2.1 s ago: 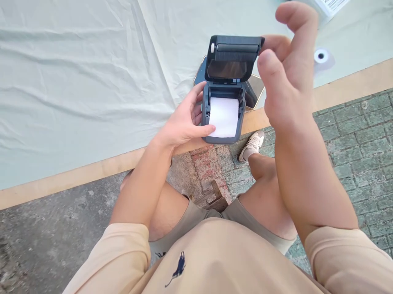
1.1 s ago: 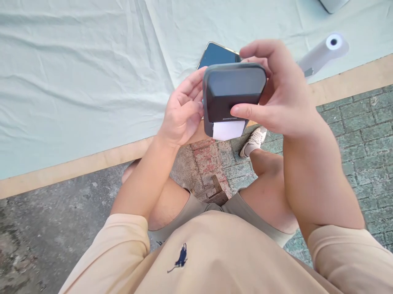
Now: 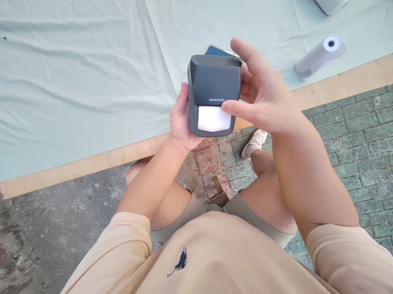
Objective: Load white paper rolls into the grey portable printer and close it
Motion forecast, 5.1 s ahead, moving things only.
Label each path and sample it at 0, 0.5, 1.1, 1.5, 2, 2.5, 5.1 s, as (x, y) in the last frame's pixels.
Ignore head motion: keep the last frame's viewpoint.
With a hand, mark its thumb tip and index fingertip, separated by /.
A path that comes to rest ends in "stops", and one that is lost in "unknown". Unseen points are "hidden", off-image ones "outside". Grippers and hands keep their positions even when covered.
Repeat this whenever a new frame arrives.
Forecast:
grey portable printer: (214, 96) (223, 102) (209, 92) (210, 94) (211, 96) (212, 95) (221, 93)
white paper roll with wide black core: (214, 118) (231, 103) (344, 16) (293, 19) (266, 31) stops
white paper roll with narrow core: (318, 56) (318, 56) (318, 56) (318, 56) (318, 56) (324, 44) (218, 113)
left hand: (177, 73)/(219, 80) (207, 81)/(225, 91) (185, 64)/(222, 81) (191, 68)/(220, 83) (197, 77)/(217, 85) (192, 71)/(219, 83) (200, 79)/(216, 85)
right hand: (212, 118)/(211, 54) (230, 97)/(223, 94) (321, 31)/(306, 25) (284, 25)/(292, 5) (306, 33)/outside (307, 49)/(347, 24) (225, 99)/(231, 46)

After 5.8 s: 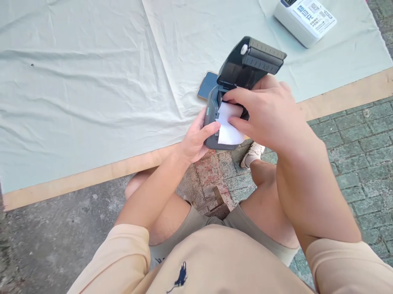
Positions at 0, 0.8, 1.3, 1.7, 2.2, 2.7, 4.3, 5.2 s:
grey portable printer: (226, 116) (218, 110) (218, 112) (218, 111) (217, 111) (218, 112) (224, 114) (222, 109)
white paper roll with wide black core: (253, 67) (253, 67) (251, 69) (310, 32) hidden hidden (221, 120) (217, 129)
white paper roll with narrow core: (230, 119) (282, 75) hidden hidden hidden hidden hidden (298, 73)
left hand: (224, 115)/(221, 108) (211, 106)/(215, 110) (206, 104)/(215, 108) (210, 105)/(217, 108) (213, 108)/(219, 108) (215, 109)/(218, 109) (223, 132)/(217, 112) (198, 101)/(218, 101)
right hand: (232, 117)/(224, 106) (271, 86)/(286, 58) (253, 78)/(244, 66) (309, 53)/(300, 20) (293, 58)/(322, 4) (229, 96)/(241, 55) (266, 60)/(257, 37) (224, 107)/(238, 81)

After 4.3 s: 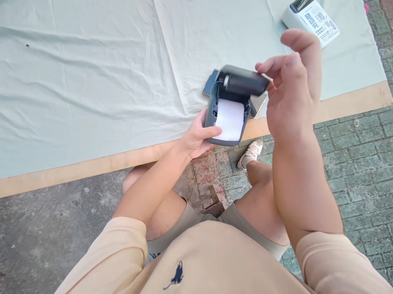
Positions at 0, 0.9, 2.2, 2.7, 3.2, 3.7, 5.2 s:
white paper roll with wide black core: (230, 117) (223, 126) hidden (256, 70) stops
white paper roll with narrow core: hidden (304, 78) (304, 78) (304, 78) (344, 54) (232, 101) (226, 126)
left hand: (228, 130)/(221, 110) (203, 98)/(223, 99) (213, 102)/(221, 107) (216, 103)/(220, 106) (215, 103)/(223, 105) (222, 105)/(220, 104) (206, 100)/(223, 102)
right hand: (276, 62)/(268, 39) (231, 106)/(246, 81) unknown

